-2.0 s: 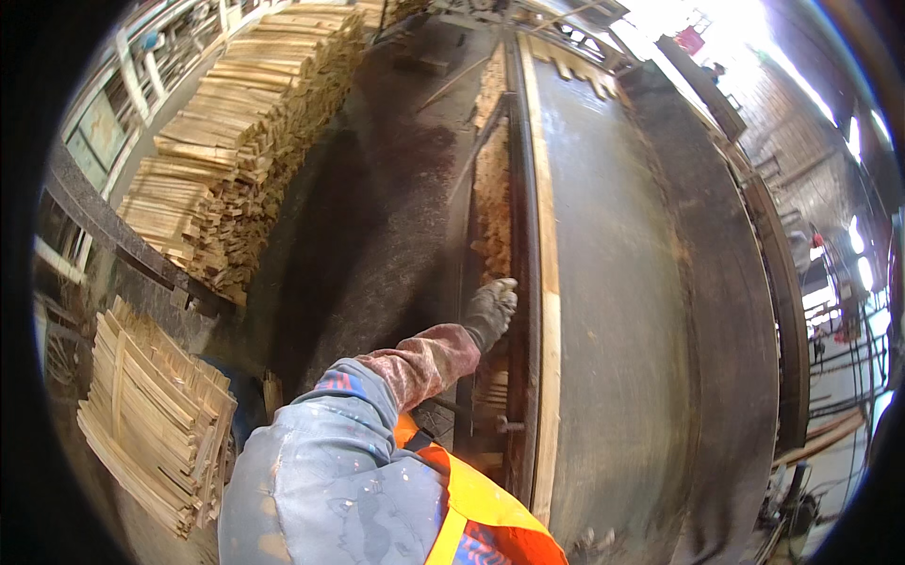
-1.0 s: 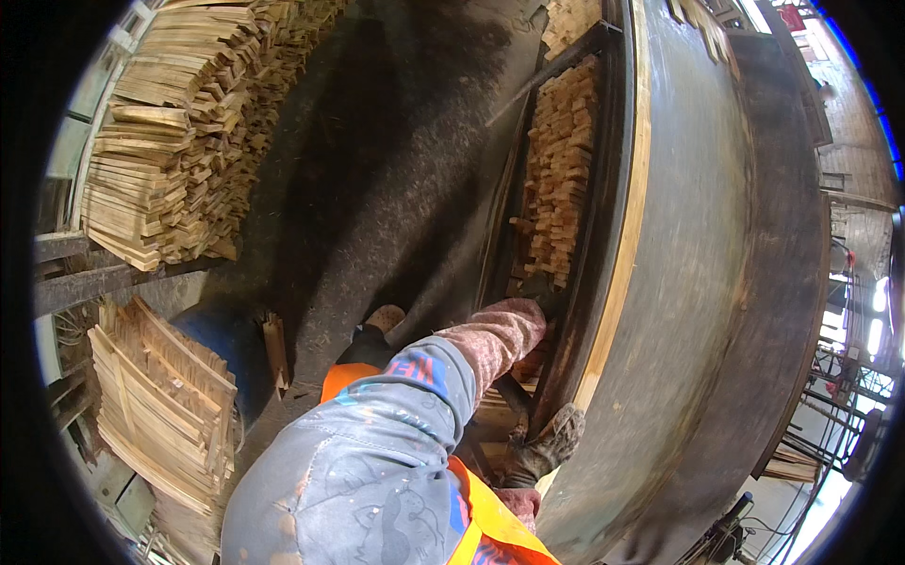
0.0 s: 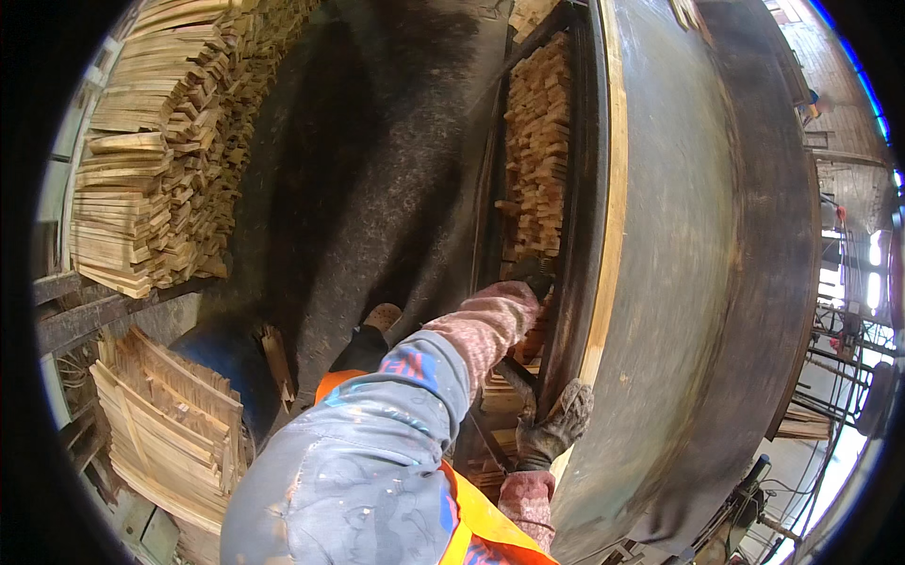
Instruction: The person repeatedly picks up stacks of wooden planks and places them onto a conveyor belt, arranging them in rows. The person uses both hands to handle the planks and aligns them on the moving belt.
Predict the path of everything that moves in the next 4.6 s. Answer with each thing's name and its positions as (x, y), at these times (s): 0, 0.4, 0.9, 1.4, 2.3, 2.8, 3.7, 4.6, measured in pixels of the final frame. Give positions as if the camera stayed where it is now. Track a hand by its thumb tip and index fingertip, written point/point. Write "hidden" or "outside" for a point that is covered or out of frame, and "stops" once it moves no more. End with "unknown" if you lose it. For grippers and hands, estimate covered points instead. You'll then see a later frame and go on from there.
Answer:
long wooden plank: hidden (474, 273) (414, 176) (599, 513) (553, 561) outside outside outside
left hand: (542, 279)/(535, 265) (410, 284)/(415, 273) (240, 309)/(250, 297) (591, 503)/(600, 493) (549, 562)/(566, 563) outside outside (516, 546)/(525, 543)
right hand: (534, 400)/(576, 383) (531, 402)/(578, 382) (522, 537)/(554, 530) outside outside outside outside outside

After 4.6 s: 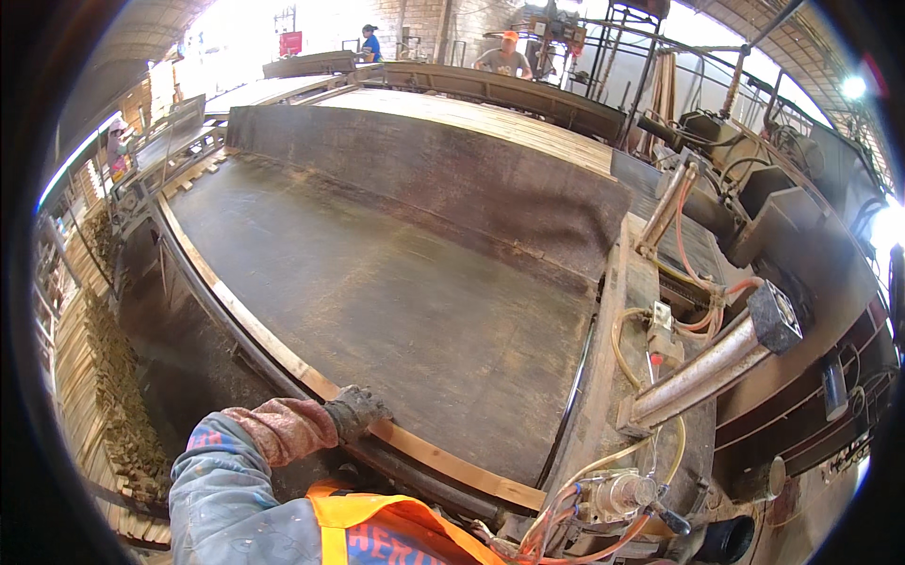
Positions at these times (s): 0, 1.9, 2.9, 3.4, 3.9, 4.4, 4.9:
left hand: (369, 426)/(388, 419) (133, 347)/(139, 344) (92, 330)/(81, 342) (94, 335)/(82, 346) (91, 335)/(78, 345) (92, 341)/(80, 352) (93, 341)/(80, 353)
right hand: (675, 488)/(690, 478) (137, 180)/(140, 168) (91, 298)/(95, 307) (85, 317)/(92, 326) (87, 326)/(90, 320) (89, 327)/(84, 320) (87, 327)/(81, 321)

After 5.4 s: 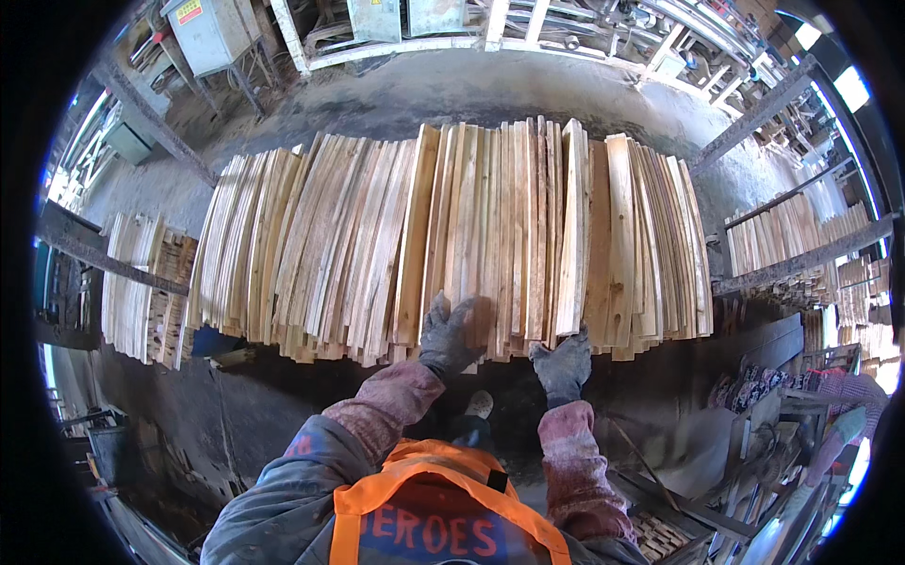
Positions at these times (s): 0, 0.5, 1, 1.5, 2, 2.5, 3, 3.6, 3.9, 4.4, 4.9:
bundle of wooden planks: (506, 237) (540, 234) (543, 237) (540, 232) (531, 236) (529, 261) (614, 297) outside outside outside outside
left hand: (482, 352)/(468, 295) (526, 353)/(507, 291) (522, 297)/(495, 285) (515, 284)/(508, 285) (509, 297)/(478, 265) (507, 339)/(473, 294) (502, 356)/(495, 276) outside outside outside outside
right hand: (534, 346)/(583, 326) (582, 332)/(620, 306) (643, 280)/(634, 279) (598, 279)/(618, 254) (592, 272)/(596, 260) (600, 315)/(606, 287) (645, 426)/(669, 383) outside outside outside outside

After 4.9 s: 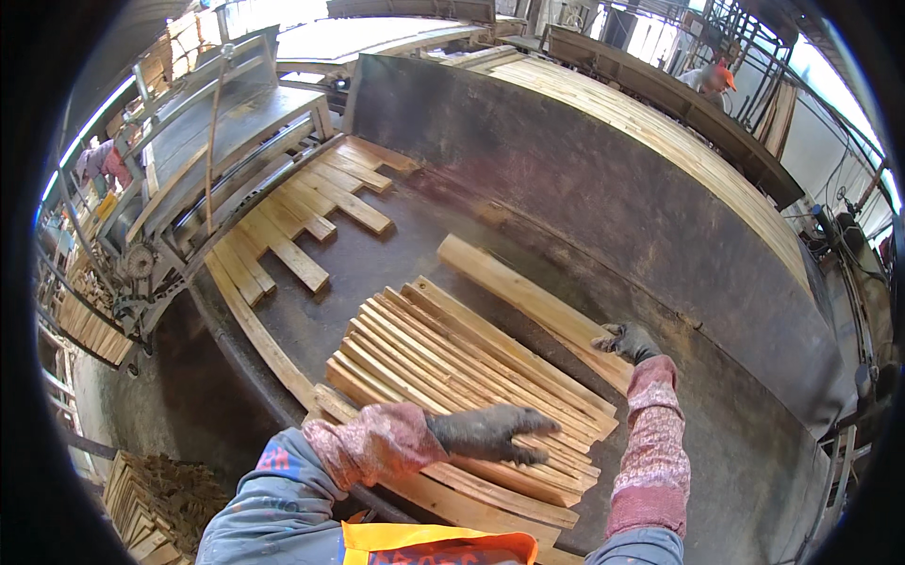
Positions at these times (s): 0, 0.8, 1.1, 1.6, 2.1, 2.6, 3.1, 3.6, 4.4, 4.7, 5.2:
wooden plank: (530, 297) (544, 248) (485, 213) (489, 204) stops
wooden plank: hidden (544, 307) (549, 309) (633, 299) stops
wooden plank: hidden hidden hidden (546, 317) (502, 226) (447, 208) (445, 205) stops
wooden plank: hidden hidden hidden (574, 352) (546, 320) (564, 326) (595, 323) (583, 277) (593, 284) stops
wooden plank: hidden hidden hidden hidden hidden hidden hidden (503, 348) (475, 255) (470, 238) (468, 234)
wooden plank: hidden hidden hidden hidden hidden hidden hidden hidden (530, 380) (624, 402) (628, 328)
left hand: (540, 461)/(553, 427) (538, 248)/(539, 245) (476, 210)/(480, 201) (527, 262)/(535, 239) (504, 224)/(504, 219) (442, 217)/(454, 194) (436, 201)/(442, 189) (512, 369)/(518, 363) (491, 269)/(501, 259) (466, 249)/(475, 229) (490, 369)/(497, 369)
right hand: (592, 349)/(603, 326) (587, 351)/(599, 313) (591, 359)/(602, 319) (658, 330)/(672, 309) (595, 353)/(622, 324) (599, 371)/(612, 336) (633, 367)/(645, 338) (604, 319)/(616, 300) (602, 417)/(603, 415) (636, 437)/(652, 403) (619, 338)/(635, 307)

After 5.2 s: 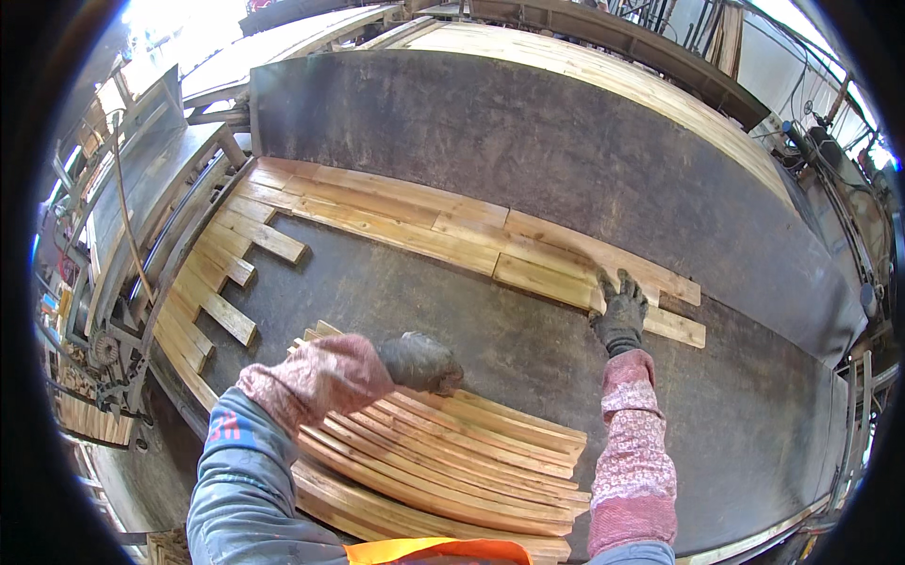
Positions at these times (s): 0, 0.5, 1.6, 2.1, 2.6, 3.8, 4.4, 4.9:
wooden plank: (450, 393) (450, 312) (358, 243) stops
wooden plank: hidden (449, 400) (576, 331) (565, 311) stops
wooden plank: hidden hidden hidden (449, 414) (435, 331) (413, 288) stops
wooden plank: hidden hidden hidden hidden (447, 381) (625, 411) (630, 361) (630, 361)
wooden plank: hidden hidden hidden hidden hidden hidden (409, 381) (384, 323)
left hand: (440, 389)/(449, 385) (462, 326)/(471, 303) (416, 326)/(420, 297) (448, 426)/(469, 413) (481, 333)/(475, 328) (395, 302)/(403, 276) (413, 391)/(419, 379) (395, 344)/(410, 326)
right hand: (592, 313)/(605, 273) (516, 426)/(527, 405) (619, 375)/(630, 340) (549, 389)/(553, 361) (530, 412)/(536, 361) (638, 439)/(646, 400) (574, 418)/(579, 392) (539, 483)/(531, 468)

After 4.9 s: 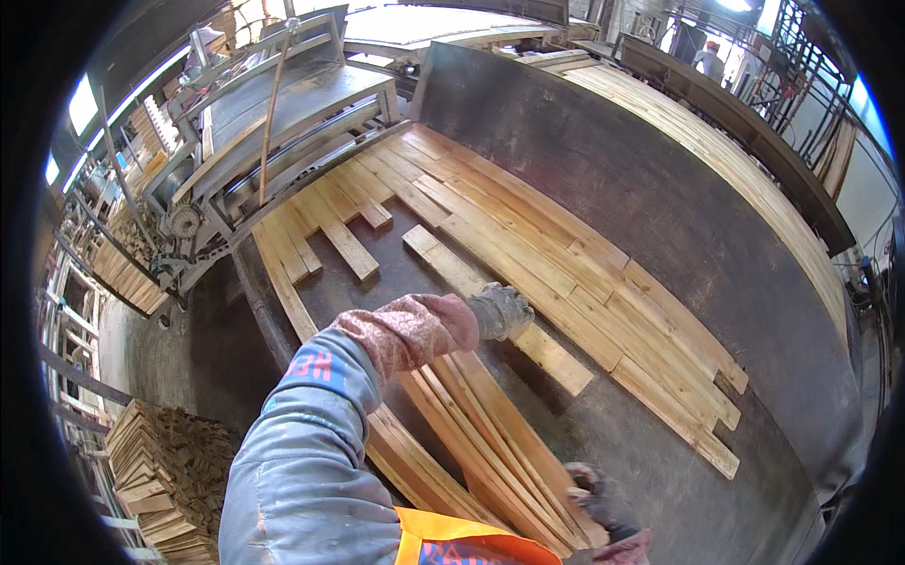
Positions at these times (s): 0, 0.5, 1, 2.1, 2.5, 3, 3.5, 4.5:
wooden plank: (498, 311) (470, 267) stops
wooden plank: (520, 431) (580, 444) (624, 398) stops
wooden plank: hidden hidden (531, 451) (444, 299) (466, 303) (435, 307) stops
wooden plank: hidden hidden hidden (616, 476) (618, 438) (610, 444) stops
wooden plank: hidden hidden hidden (466, 413) (466, 413) (462, 412) (440, 290) (429, 299)
wooden plank: hidden hidden hidden hidden hidden (453, 477) (476, 448) (582, 430)
left hand: (503, 331)/(520, 321) (463, 280)/(477, 262) (482, 456)/(506, 439) (449, 294)/(464, 285) (462, 335)/(488, 313) (464, 428)/(480, 431) (418, 269)/(435, 260) (448, 482)/(488, 471)
right hand: (575, 489)/(573, 474) (606, 500)/(632, 471) (632, 432)/(651, 408) (640, 527)/(665, 506) (635, 480)/(658, 458) (474, 531)/(508, 498) (526, 545)/(556, 505) (595, 464)/(617, 445)

